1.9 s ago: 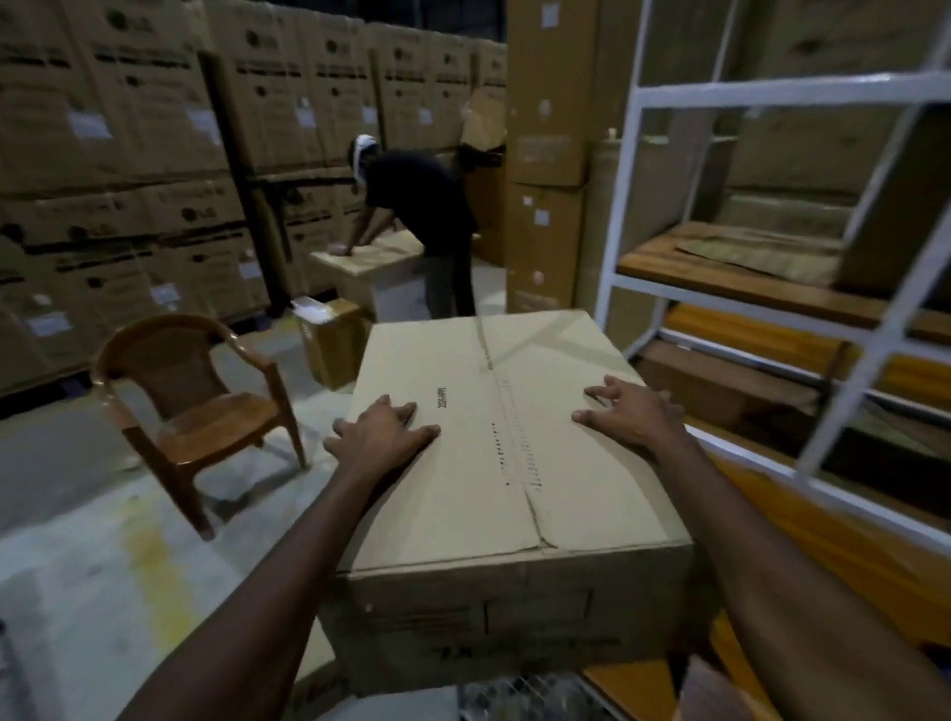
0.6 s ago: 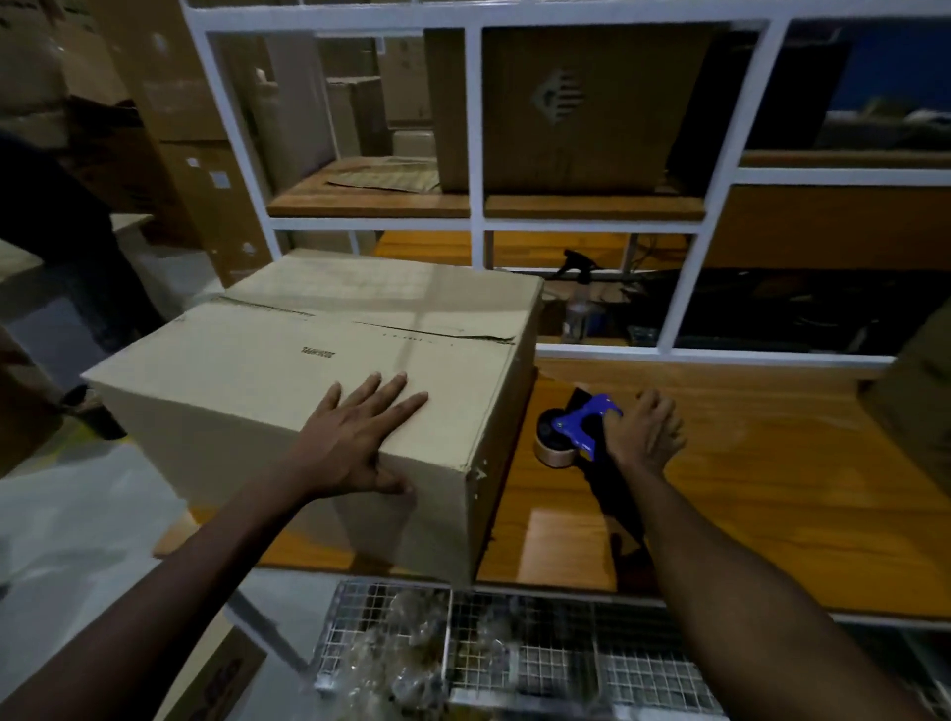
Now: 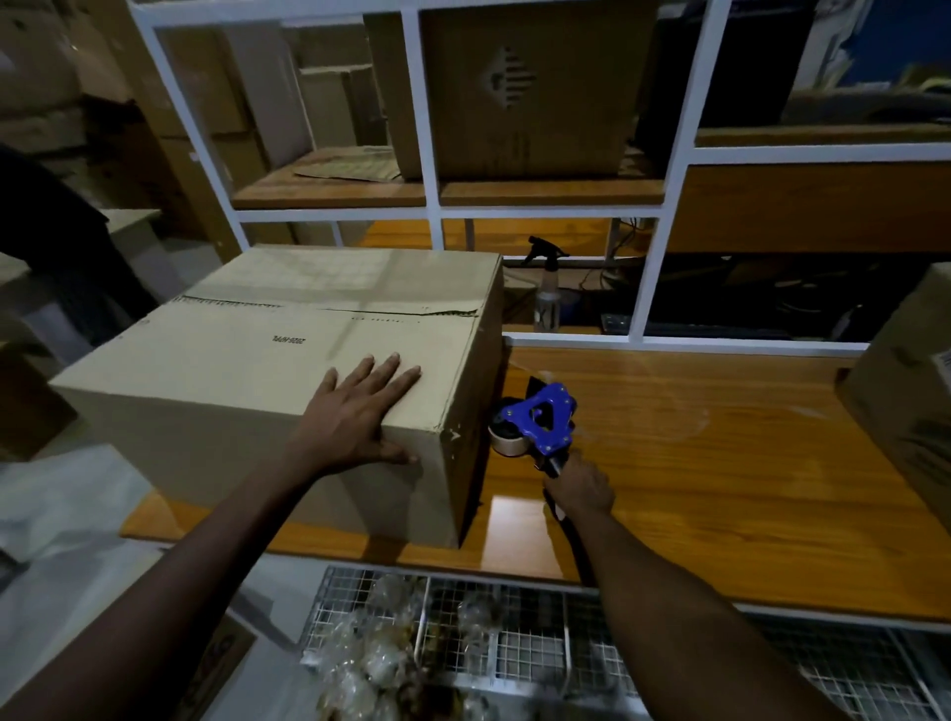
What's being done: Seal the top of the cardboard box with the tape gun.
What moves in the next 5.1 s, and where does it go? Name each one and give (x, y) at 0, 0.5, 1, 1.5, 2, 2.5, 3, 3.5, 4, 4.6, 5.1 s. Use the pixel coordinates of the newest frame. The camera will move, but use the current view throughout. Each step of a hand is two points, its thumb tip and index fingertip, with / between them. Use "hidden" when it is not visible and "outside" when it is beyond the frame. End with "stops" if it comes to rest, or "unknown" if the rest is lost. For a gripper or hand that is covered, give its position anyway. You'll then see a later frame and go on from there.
large pale cardboard box: (297, 379) (308, 373) (320, 378) (355, 386) (358, 389) (392, 390) stops
blue tape gun: (538, 424) (572, 406) (571, 258) (347, 233) (261, 238) (264, 255) (282, 241) (279, 232) (275, 237) (256, 246) (256, 286)
left hand: (413, 458)/(412, 366) (458, 443)/(444, 356) (506, 390)/(486, 343) (265, 323)/(258, 302) (218, 322)/(217, 305) (233, 364)/(217, 339) (173, 289)/(167, 272) (169, 273)/(167, 240) (142, 252)/(206, 299) (171, 291)/(170, 309) (169, 339)/(164, 353)
right hand: (543, 481)/(571, 462) (569, 449)/(589, 454) (573, 309)/(595, 318) (357, 279)/(390, 277) (270, 285)/(268, 291) (274, 317)/(266, 326) (284, 306)/(283, 308) (277, 294)/(274, 297) (281, 292)/(278, 291) (267, 299)/(270, 292) (291, 320)/(293, 317)

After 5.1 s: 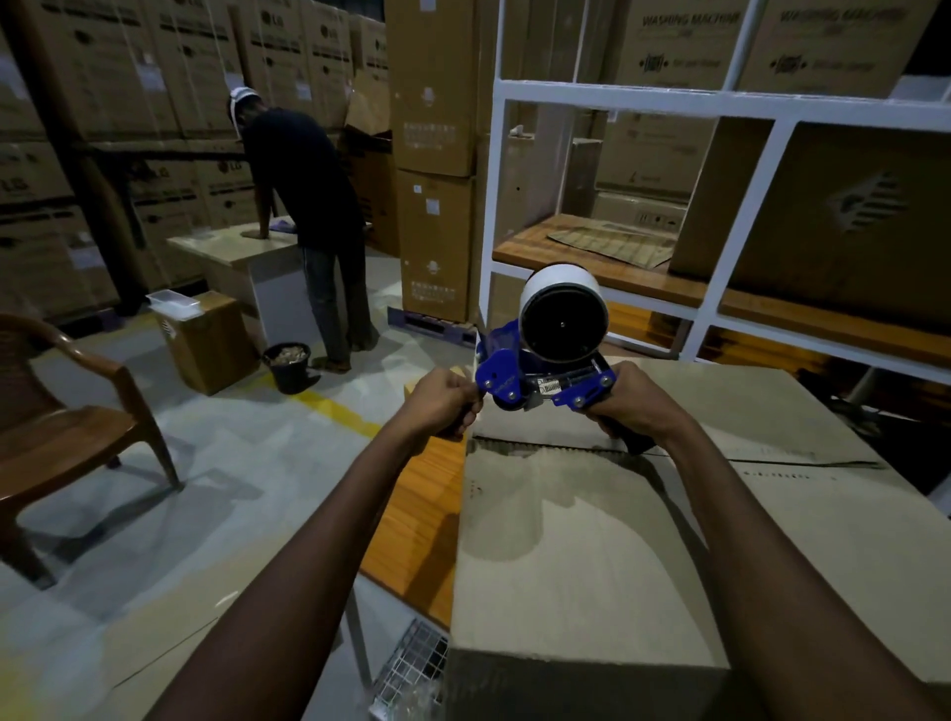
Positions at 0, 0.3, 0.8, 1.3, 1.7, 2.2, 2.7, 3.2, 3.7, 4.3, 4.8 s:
large pale cardboard box: (661, 528) (661, 528) (661, 528) (661, 528) (661, 528) (661, 528) (673, 538) (654, 522) (653, 517) (642, 515) (653, 521)
blue tape gun: (550, 361) (571, 366) (546, 391) (545, 403) (548, 403) (546, 403) (619, 406) (582, 393) (646, 397) (695, 409) (793, 417)
left hand: (469, 395)/(471, 413) (451, 392)/(445, 426) (446, 417)/(436, 450) (462, 432)/(459, 472) (464, 448)/(469, 488) (487, 455)/(464, 411) (483, 450)/(480, 408) (500, 422)/(497, 386) (509, 431)/(496, 394) (627, 455)/(597, 411) (620, 451)/(593, 409)
right hand: (579, 409)/(588, 410) (600, 418)/(609, 416) (592, 430)/(595, 419) (585, 437)/(595, 424) (586, 441)/(596, 425) (589, 438)/(594, 421) (662, 443)/(674, 431) (636, 430)/(649, 421) (703, 432)/(708, 419) (756, 441)/(768, 434) (846, 461)/(840, 440)

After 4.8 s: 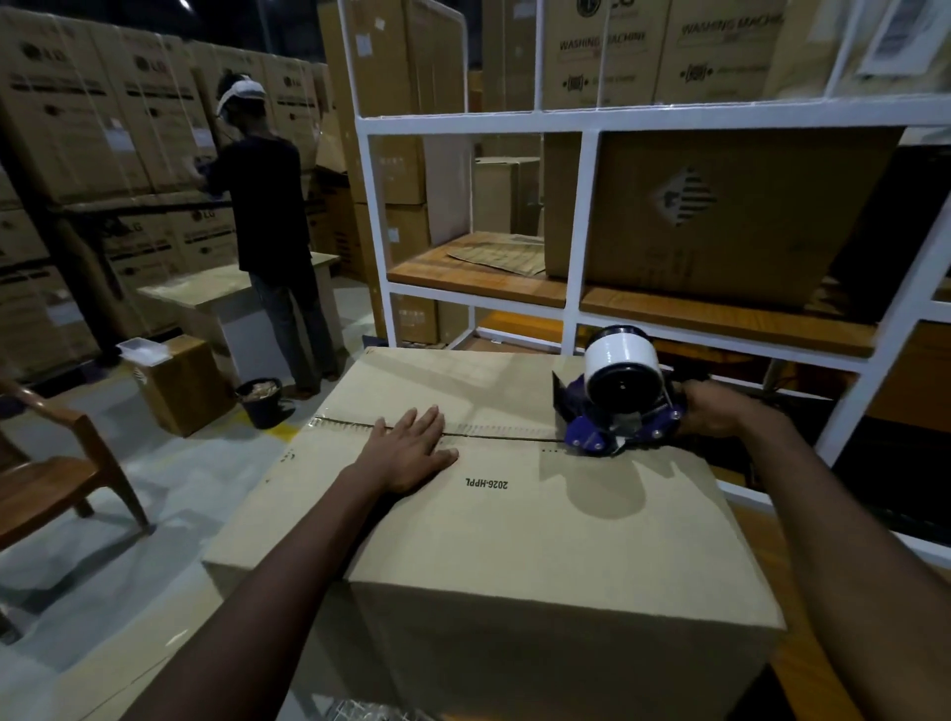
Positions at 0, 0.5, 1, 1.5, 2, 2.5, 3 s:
large pale cardboard box: (490, 513) (473, 509) (360, 486) (359, 493) (372, 508) (384, 512) (381, 519)
blue tape gun: (620, 401) (610, 405) (507, 415) (499, 419) (502, 417) (604, 445) (626, 455)
left hand: (453, 448)/(440, 412) (449, 443)/(447, 410) (354, 423)/(368, 398) (395, 446)/(406, 411) (412, 455)/(421, 417) (462, 471)/(443, 424) (577, 543)/(525, 450)
right hand: (664, 439)/(660, 419) (652, 445)/(653, 428) (545, 467)/(556, 461) (531, 462)/(538, 454) (556, 457)/(554, 452) (663, 494)/(660, 478) (667, 522)/(659, 510)

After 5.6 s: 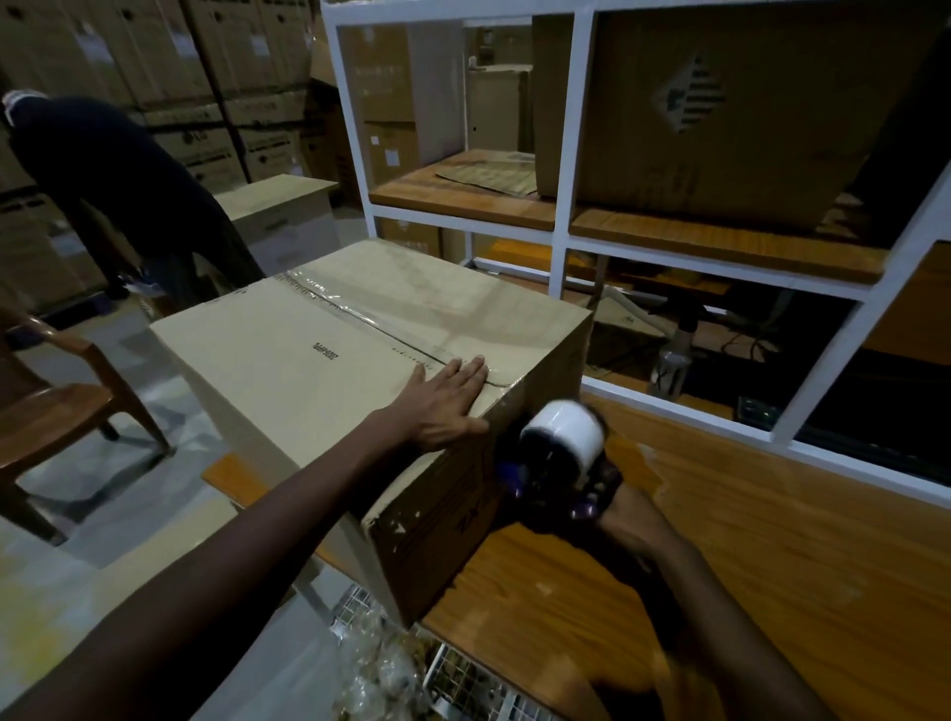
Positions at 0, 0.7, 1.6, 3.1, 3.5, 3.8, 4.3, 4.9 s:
large pale cardboard box: (379, 401) (393, 397) (422, 414) (423, 544) (525, 517) (544, 505) (531, 519) (531, 519)
blue tape gun: (557, 465) (679, 413) (455, 285) (579, 529) outside outside (638, 659) (593, 575)
left hand: (488, 419)/(483, 361) (543, 407)/(518, 353) (322, 306)/(323, 287) (360, 697)/(354, 537) (544, 695)/(535, 577) (579, 651)/(609, 554) (457, 469)/(445, 636) (429, 528)/(419, 553)
right hand: (567, 512)/(568, 474) (659, 471)/(665, 480) (449, 353)/(441, 357) (550, 634)/(544, 675) outside outside outside (528, 667)/(524, 696)

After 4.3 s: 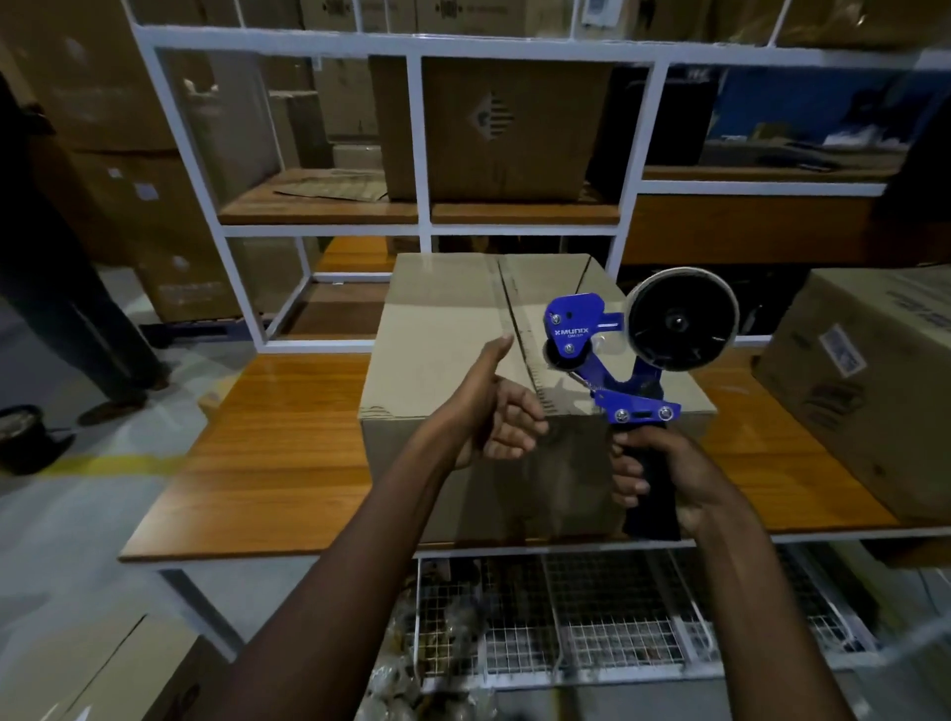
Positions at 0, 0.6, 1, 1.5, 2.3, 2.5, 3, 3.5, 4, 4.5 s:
large pale cardboard box: (520, 387) (520, 387) (520, 387) (520, 387) (520, 387) (520, 387) (520, 387) (520, 387) (531, 392) (546, 392)
blue tape gun: (639, 364) (597, 358) (576, 371) (445, 327) (429, 367) (431, 367) (435, 366) (454, 369) (552, 369) (602, 369)
left hand: (509, 336)/(542, 423) (503, 378)/(508, 389) (445, 378)/(435, 401) (345, 399)/(340, 422) (361, 420)/(355, 449) (359, 416)/(353, 457) (393, 455)/(361, 396) (391, 441)/(366, 396) (398, 437)/(363, 398) (394, 445)/(360, 404)
right hand: (609, 439)/(621, 450) (579, 431)/(588, 436) (574, 456)/(581, 443) (503, 387)/(506, 383) (493, 397)/(490, 401) (495, 401)/(491, 402) (500, 401)/(496, 401) (519, 404)/(522, 402) (624, 403)/(629, 405) (676, 394)/(676, 395)

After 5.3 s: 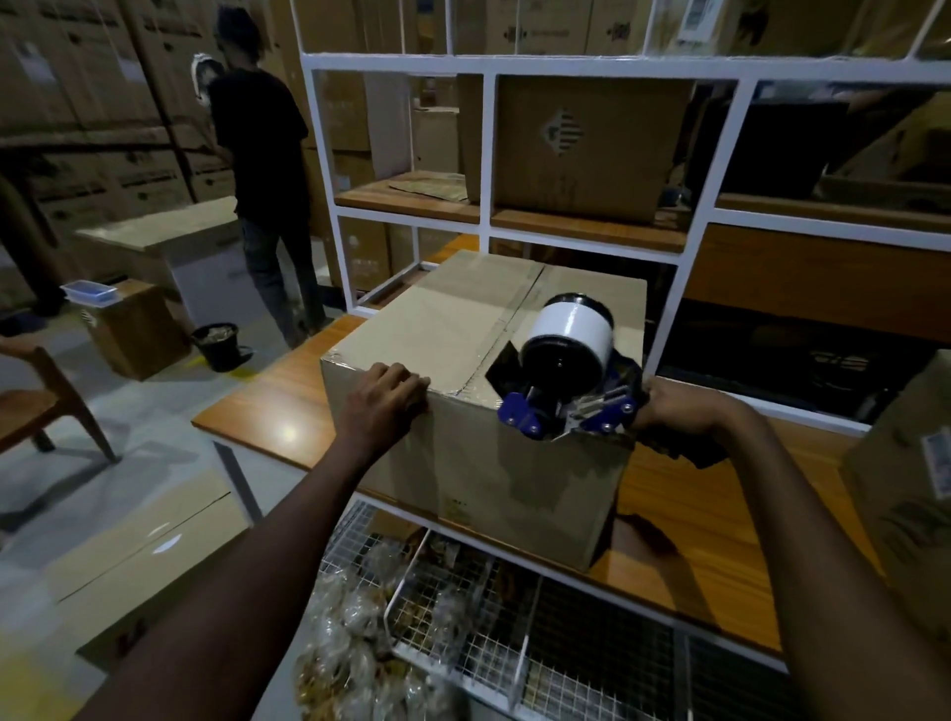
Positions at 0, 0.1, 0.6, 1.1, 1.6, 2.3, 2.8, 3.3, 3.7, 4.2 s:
large pale cardboard box: (483, 394) (483, 392) (493, 384) (496, 388) (473, 389) (467, 385) (460, 392) (459, 404) stops
blue tape gun: (568, 379) (602, 389) (688, 420) (718, 454) (653, 492) (659, 591) (677, 463) (509, 318) (405, 280) (378, 278)
left hand: (418, 404)/(418, 384) (417, 406)/(418, 384) (479, 441)/(472, 396) (543, 438)/(545, 420) (504, 445)/(501, 421) (495, 464)/(504, 430) (484, 474)/(503, 426) (330, 395)/(326, 352) (231, 360)/(242, 344) (309, 372)/(289, 350)
right hand: (633, 434)/(633, 433) (672, 448)/(659, 432) (737, 495)/(719, 455) (747, 526)/(740, 496) (652, 555)/(658, 556) (659, 666)/(669, 623) (648, 523)/(662, 535) (493, 387)/(498, 398) (402, 346)/(402, 348) (379, 340)/(377, 341)

